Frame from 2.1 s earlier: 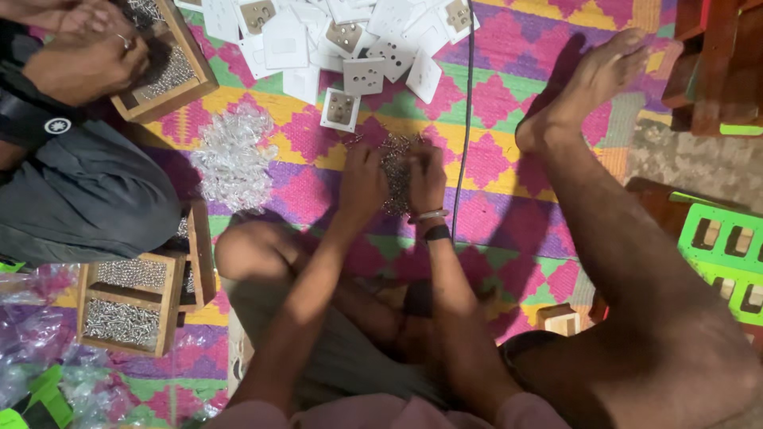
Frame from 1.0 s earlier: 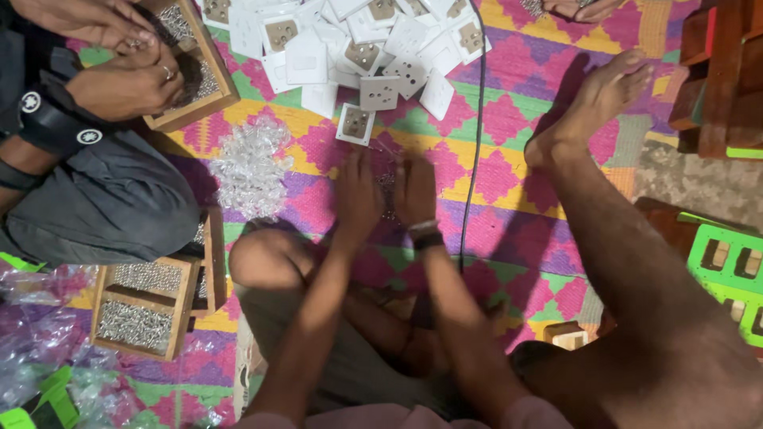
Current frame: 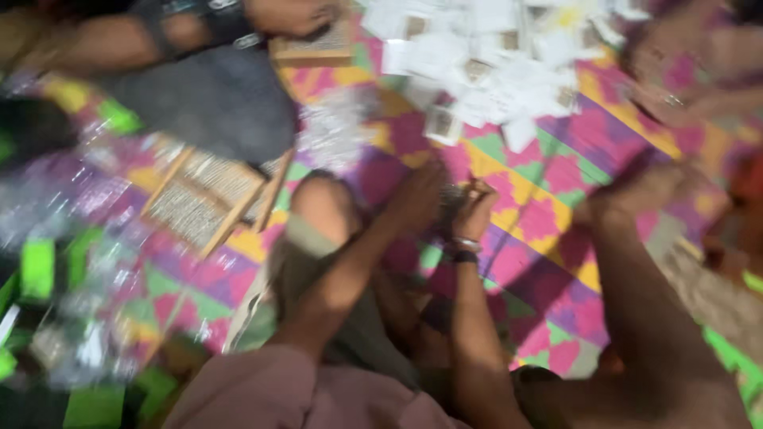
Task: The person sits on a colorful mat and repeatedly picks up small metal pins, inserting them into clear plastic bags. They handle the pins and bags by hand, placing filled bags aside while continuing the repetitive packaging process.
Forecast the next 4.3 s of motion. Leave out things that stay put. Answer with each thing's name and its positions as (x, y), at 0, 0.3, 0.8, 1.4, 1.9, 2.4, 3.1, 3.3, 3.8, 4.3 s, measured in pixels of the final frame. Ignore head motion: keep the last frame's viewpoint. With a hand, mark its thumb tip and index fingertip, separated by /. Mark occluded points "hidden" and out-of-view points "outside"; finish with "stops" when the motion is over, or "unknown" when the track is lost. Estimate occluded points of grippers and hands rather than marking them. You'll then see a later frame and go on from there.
thin white stick: (472, 180) (483, 169) (443, 170) (437, 210) (424, 213) (427, 215) (464, 211) (438, 219) (440, 219) hidden
small clear plastic bag: hidden hidden (354, 122) (417, 196) (417, 204) (419, 206) (417, 213) (421, 218) (423, 218) (427, 213)
left hand: (435, 206)/(439, 187) (415, 172)/(419, 157) (364, 137)/(364, 136) (422, 189)/(424, 186) (419, 195)/(420, 190) (421, 200)/(424, 195) (417, 210)/(422, 211) (420, 207)/(424, 207) (421, 207)/(423, 206) (418, 203)/(418, 202)
right hand: (475, 189)/(477, 190) (497, 186)/(500, 185) (435, 179)/(435, 177) (439, 218)/(441, 211) (426, 221)/(431, 217) (429, 222)/(432, 218) (458, 211)/(446, 225) (429, 221)/(425, 222) (427, 224)/(424, 227) (441, 226)/(436, 227)

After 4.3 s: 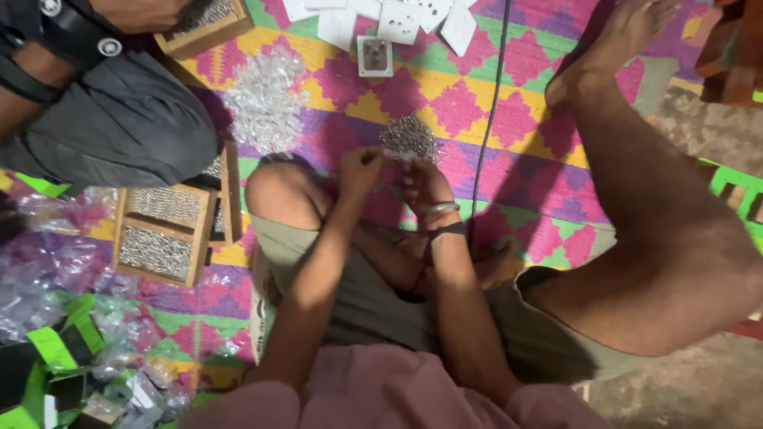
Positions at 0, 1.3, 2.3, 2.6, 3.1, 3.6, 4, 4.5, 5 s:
left hand: (386, 150)/(386, 148) (32, 335)/(67, 324) (348, 146)/(346, 118) (353, 161)/(346, 153) (436, 291)/(429, 283) (440, 277)/(422, 275) stops
right hand: (418, 164)/(414, 166) (420, 139)/(415, 151) (432, 143)/(427, 154) (407, 171)/(408, 175) (546, 100)/(550, 96) (543, 130)/(545, 127) (551, 131)/(553, 128) (566, 120)/(568, 115) (568, 118)/(569, 113)

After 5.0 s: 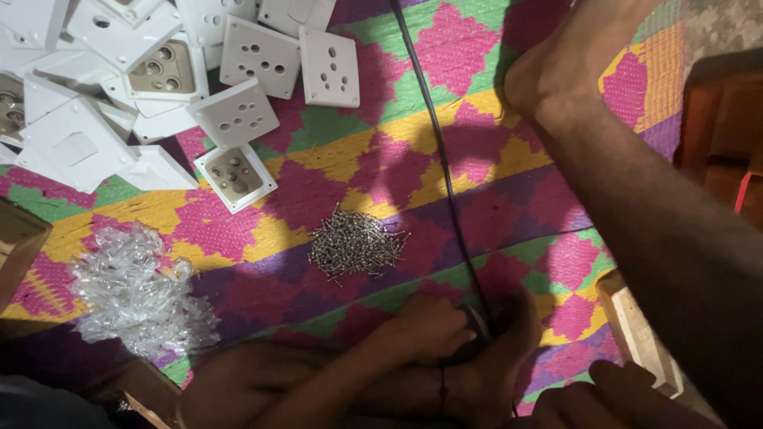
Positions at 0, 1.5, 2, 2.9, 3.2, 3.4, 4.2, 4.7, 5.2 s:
thin white stick: hidden (532, 305) (487, 233) (379, 235) (358, 235) (368, 230) (365, 238) (347, 251) hidden
small clear plastic bag: hidden hidden (123, 213) (295, 244) (344, 253) (350, 255) (347, 246) (334, 250) (341, 253)
left hand: (471, 339)/(449, 333) (360, 203)/(351, 186) (151, 217)/(132, 204) (316, 248)/(321, 228) (345, 249)/(345, 234) (345, 247)/(345, 235) (344, 247)/(348, 240) (325, 240)/(327, 232) (339, 242)/(338, 232)
right hand: (546, 76)/(545, 66) (571, 298)/(554, 279) (507, 251)/(491, 227) (355, 248)/(343, 215) (336, 245)/(336, 250) (347, 243)/(351, 249) (354, 243)/(350, 245) (362, 270)/(347, 247) (363, 268)/(359, 256)

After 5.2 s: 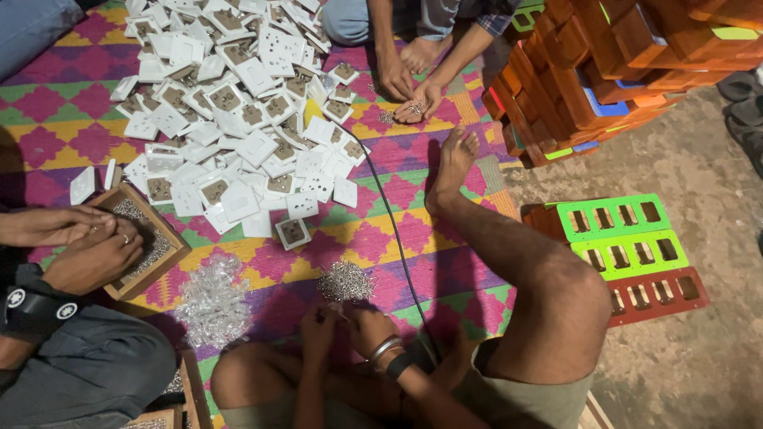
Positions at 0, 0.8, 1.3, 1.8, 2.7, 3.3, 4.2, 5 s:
thin white stick: hidden hidden hidden (355, 300) hidden hidden (372, 291) (375, 278)
small clear plastic bag: (336, 311) (346, 310) (346, 314) (344, 309) (334, 289) (332, 289) (349, 303) hidden
left hand: (336, 302)/(336, 299) (345, 311)/(343, 308) (338, 312)/(338, 312) (342, 297)/(343, 291) (334, 284)/(333, 283) (331, 286)/(327, 288) (347, 303)/(346, 297) (226, 367)/(219, 354)
right hand: (350, 321)/(348, 316) (348, 315)/(356, 308) (341, 306)/(339, 301) (345, 306)/(346, 308) (366, 284)/(366, 288) (365, 282)/(367, 294) (359, 302)/(356, 300) (365, 285)/(366, 296)

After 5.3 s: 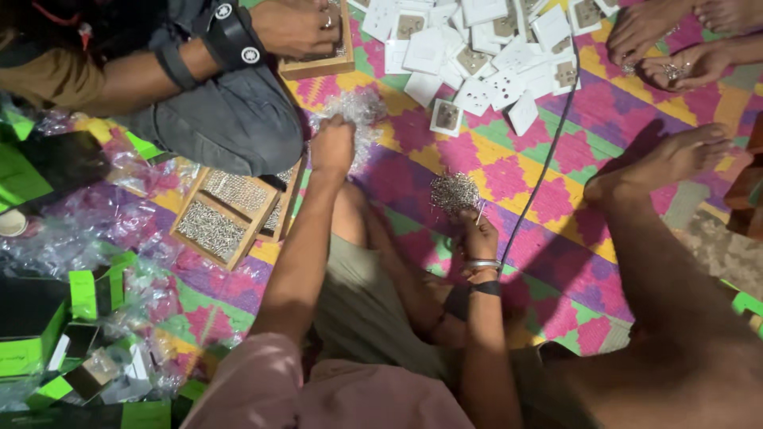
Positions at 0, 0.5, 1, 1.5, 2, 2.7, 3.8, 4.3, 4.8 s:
thin white stick: (479, 213) (445, 202) (460, 212) (473, 211) (469, 213) (437, 218) (449, 215) (451, 216) (455, 214)
small clear plastic bag: (339, 116) (378, 175) (427, 210) (433, 211) (438, 209) (431, 211) (438, 214) (441, 207) (443, 205)
left hand: (348, 133)/(351, 128) (379, 173)/(382, 171) (406, 193)/(419, 201) (430, 203)/(433, 201) (433, 211)/(437, 208) (432, 209)/(434, 205) (436, 207)/(437, 210) (439, 197)/(439, 199) (439, 205)/(438, 200)
right hand: (464, 212)/(458, 217) (428, 208)/(426, 208) (439, 212)/(437, 207) (450, 216)/(445, 216) (447, 215)/(445, 215) (441, 224)/(443, 221) (441, 219)/(438, 222) (446, 217)/(442, 225) (453, 215)/(451, 220)

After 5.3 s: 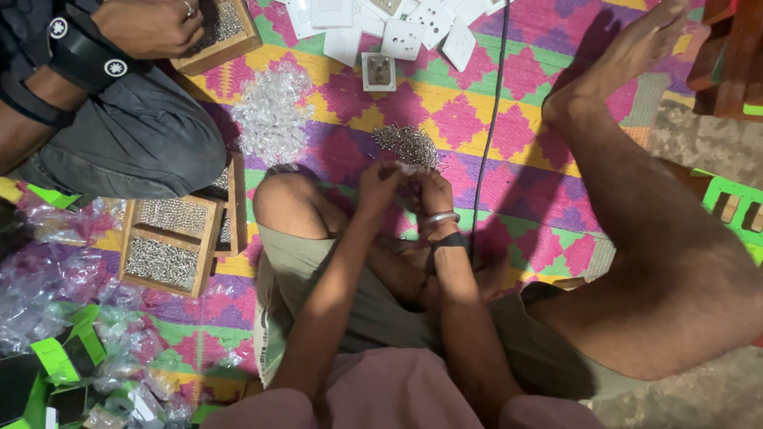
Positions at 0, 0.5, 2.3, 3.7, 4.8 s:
left hand: (406, 170)/(402, 166) (404, 176)/(408, 173) (155, 295)/(155, 274) (388, 177)/(388, 177) (390, 182)/(392, 176)
right hand: (419, 171)/(417, 179) (417, 169)/(414, 182) (430, 155)/(423, 166) (398, 176)/(392, 177) (409, 186)/(415, 186)

